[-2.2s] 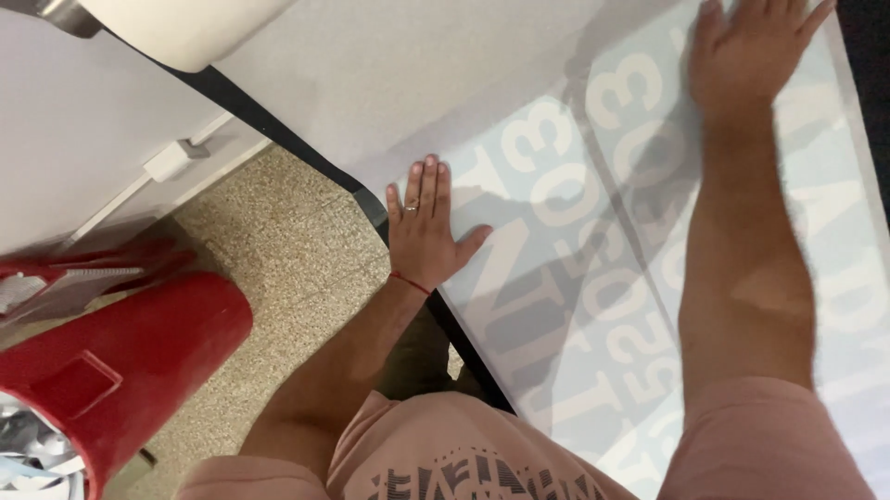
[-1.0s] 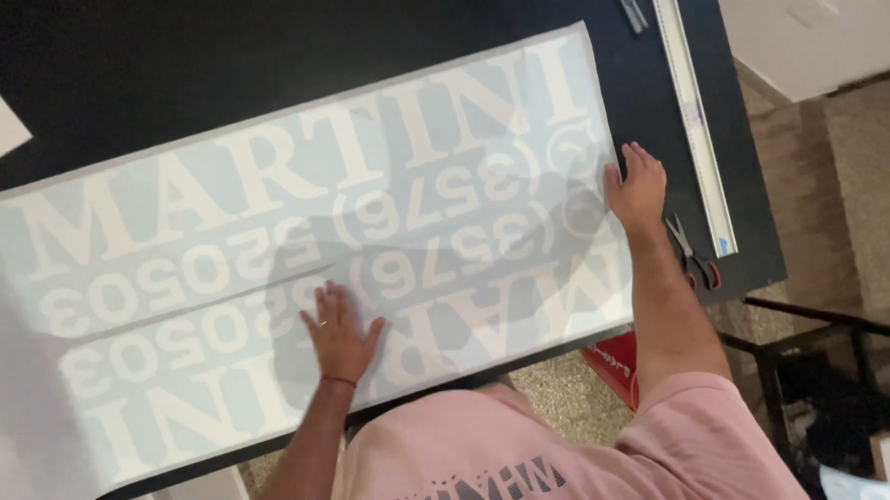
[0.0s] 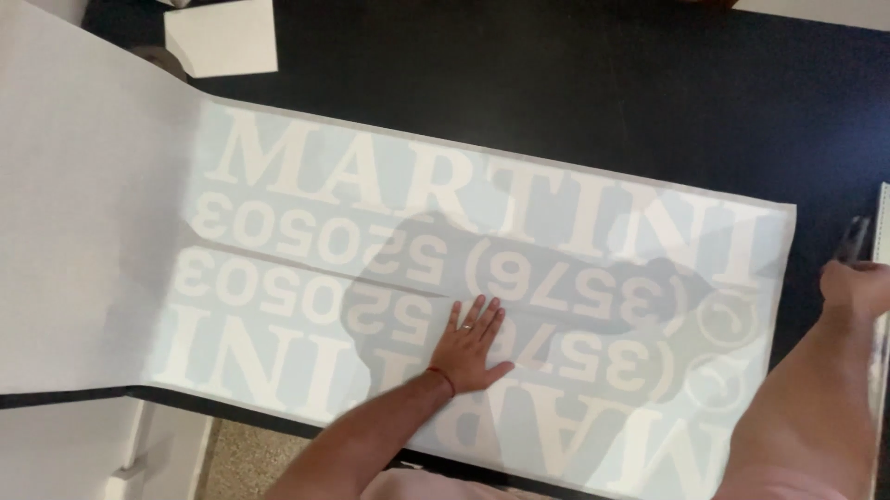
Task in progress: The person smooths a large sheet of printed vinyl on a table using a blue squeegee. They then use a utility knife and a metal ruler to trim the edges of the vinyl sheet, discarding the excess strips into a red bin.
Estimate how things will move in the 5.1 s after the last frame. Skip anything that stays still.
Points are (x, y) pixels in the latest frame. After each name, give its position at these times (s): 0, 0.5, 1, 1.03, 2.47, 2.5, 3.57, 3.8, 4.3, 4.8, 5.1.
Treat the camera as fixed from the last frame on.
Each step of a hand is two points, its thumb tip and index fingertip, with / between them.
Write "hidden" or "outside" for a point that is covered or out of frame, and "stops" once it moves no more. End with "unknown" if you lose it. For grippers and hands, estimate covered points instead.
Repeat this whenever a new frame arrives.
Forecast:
grey metal utility knife: (850, 247) (431, 382) (225, 343) (219, 338) (90, 428) (96, 427) (169, 196) (166, 189) (171, 132) (145, 161) (128, 181)
left hand: (511, 363)/(502, 309) (318, 338)/(329, 307) (166, 230)/(174, 217) (168, 229)/(177, 215) (204, 203)/(216, 198) (204, 203)/(216, 198) (233, 289)/(213, 252) stops
right hand: (827, 268)/(841, 264) (410, 404)/(420, 398) (213, 369)/(233, 332) (206, 361)/(226, 324) (105, 463)/(128, 412) (115, 464)/(139, 409) (208, 184)/(187, 193) (209, 172)/(188, 187) (218, 124)/(191, 130) (206, 71)/(191, 63) (196, 180)/(177, 192)

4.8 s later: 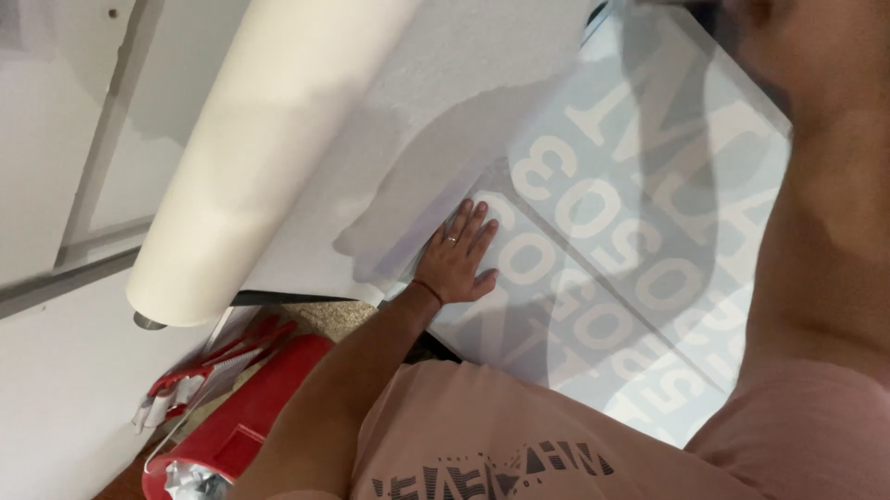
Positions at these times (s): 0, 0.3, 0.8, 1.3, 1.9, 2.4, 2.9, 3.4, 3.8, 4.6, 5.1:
grey metal utility knife: (533, 140) (512, 171) (522, 161) (560, 104) (516, 163) (525, 137) (669, 160) (805, 181) hidden hidden hidden
roll of white transfer tape: (271, 146) (271, 146) (271, 146) (271, 146) (271, 146) (271, 146) (271, 146) (271, 146) (252, 175) (235, 189) (235, 189)
left hand: (493, 269)/(498, 223) (493, 269)/(491, 222) (491, 269)/(490, 221) (491, 269)/(490, 221) (490, 269)/(488, 221) (490, 269)/(488, 221) (487, 267)/(486, 218) (449, 254)/(452, 226) (209, 198)/(194, 137) (340, 304)/(334, 300) (416, 198)/(413, 182)
right hand: (728, 54)/(712, 17) (551, 160)/(519, 162) (564, 145)/(525, 143) (606, 96)/(567, 92) (556, 150)/(521, 146) (570, 119)/(534, 116) unknown

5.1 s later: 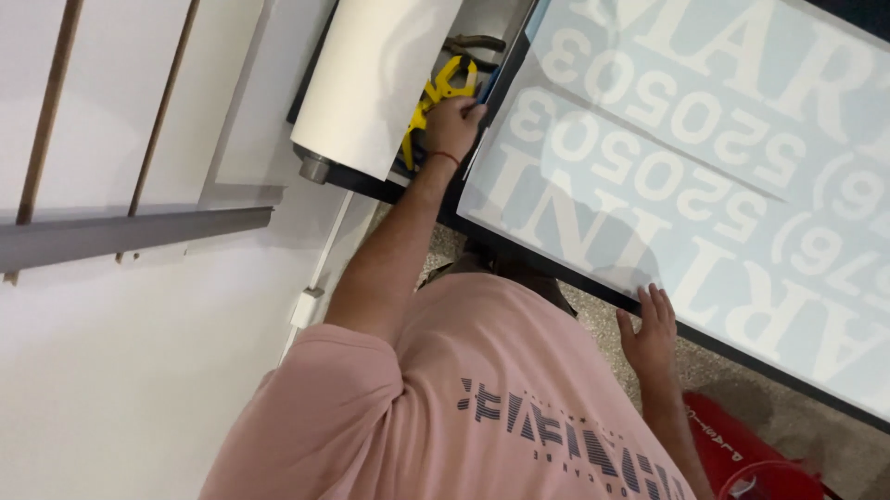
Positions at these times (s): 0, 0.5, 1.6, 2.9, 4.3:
blue squeegee: (473, 107) (534, 135) outside (865, 312) (827, 255)
left hand: (487, 106)/(477, 103) (508, 149)/(512, 143) (681, 193)/(672, 151) (687, 199)/(676, 153) (833, 261)/(803, 250)
right hand: (617, 309)/(640, 286) (593, 289)/(604, 272) outside (872, 329)/(869, 344) outside

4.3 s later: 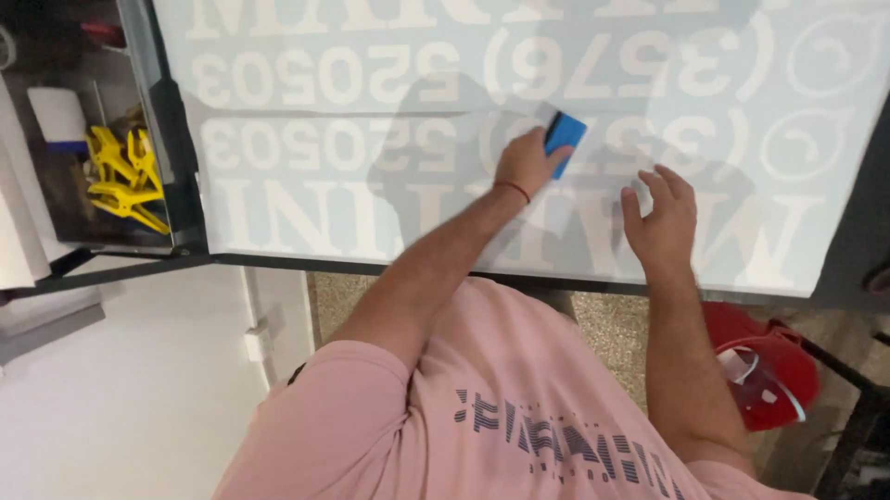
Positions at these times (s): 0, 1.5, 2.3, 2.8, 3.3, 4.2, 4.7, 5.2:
blue squeegee: (562, 143) (252, 153) (263, 271) (352, 266) (425, 235) (882, 77) outside (868, 12)
left hand: (564, 149)/(541, 146) (252, 167)/(257, 149) (252, 275)/(264, 252) (349, 276)/(355, 259) (422, 233)/(421, 224) (438, 75)/(423, 36) (463, 14)/outside (468, 16)/outside
right hand: (626, 196)/(641, 177) (492, 121)/(522, 92) (499, 119)/(529, 85) (517, 128)/(538, 94) (418, 254)/(420, 207) (850, 73)/(844, 105) outside (831, 19)/(855, 38)

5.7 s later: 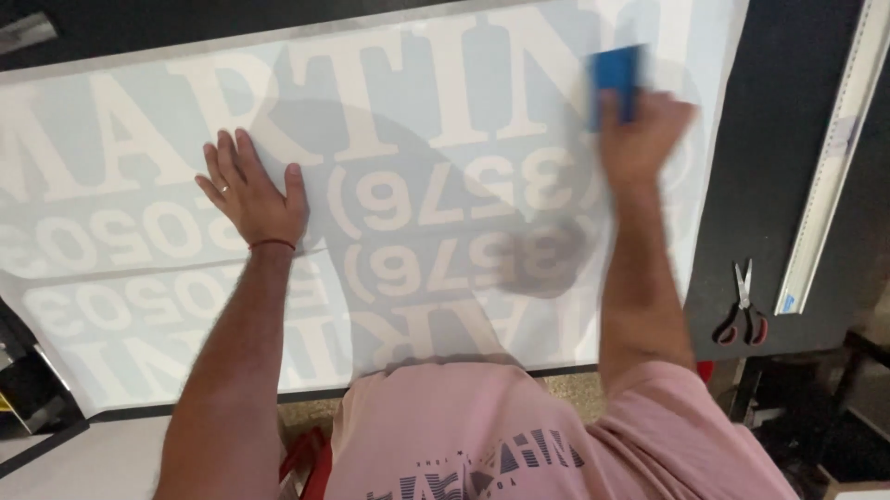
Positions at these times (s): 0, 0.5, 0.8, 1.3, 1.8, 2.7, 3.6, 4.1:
blue squeegee: (615, 86) (700, 45) (573, 66) (643, 22) (392, 210) (305, 112) (155, 84) (267, 159)
left hand: (289, 159)/(238, 127) (293, 160)/(243, 127) (299, 162)/(246, 127) (291, 159)/(239, 125) (280, 151)/(248, 116) (276, 173)/(255, 137) (144, 65)/(127, 60) (279, 149)/(256, 152)
right hand: (604, 93)/(625, 124) (680, 47)/(697, 69) (594, 59)/(619, 80) (675, 2)/(698, 20) (409, 188)/(413, 179) (302, 123)/(306, 107) (352, 121)/(370, 65) (360, 118)/(377, 66)

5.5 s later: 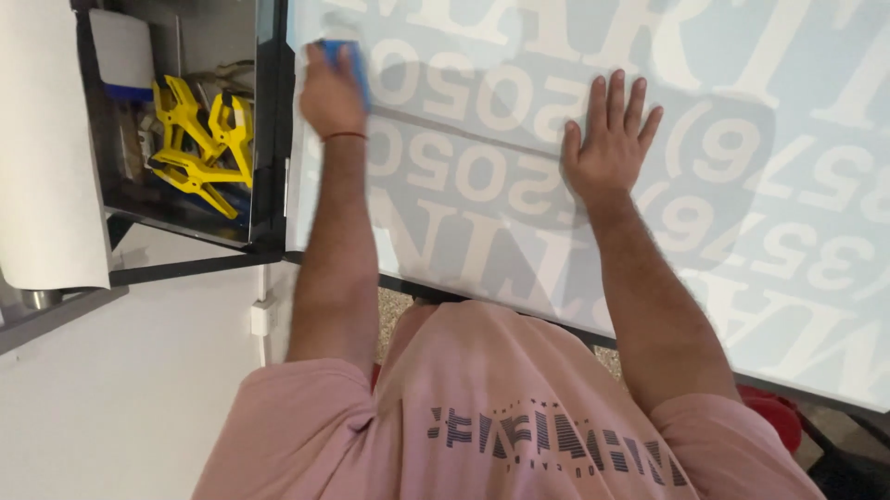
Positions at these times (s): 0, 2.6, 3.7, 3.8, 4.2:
blue squeegee: (343, 74) hidden (327, 235) (321, 258) (337, 239)
left hand: (361, 62)/(337, 60) outside (319, 242)/(336, 227) (311, 273)/(331, 256) (334, 245)/(344, 234)
right hand: (569, 128)/(600, 83) (562, 123)/(599, 79) (555, 130)/(589, 84) (553, 134)/(590, 86) (503, 209)/(516, 171)

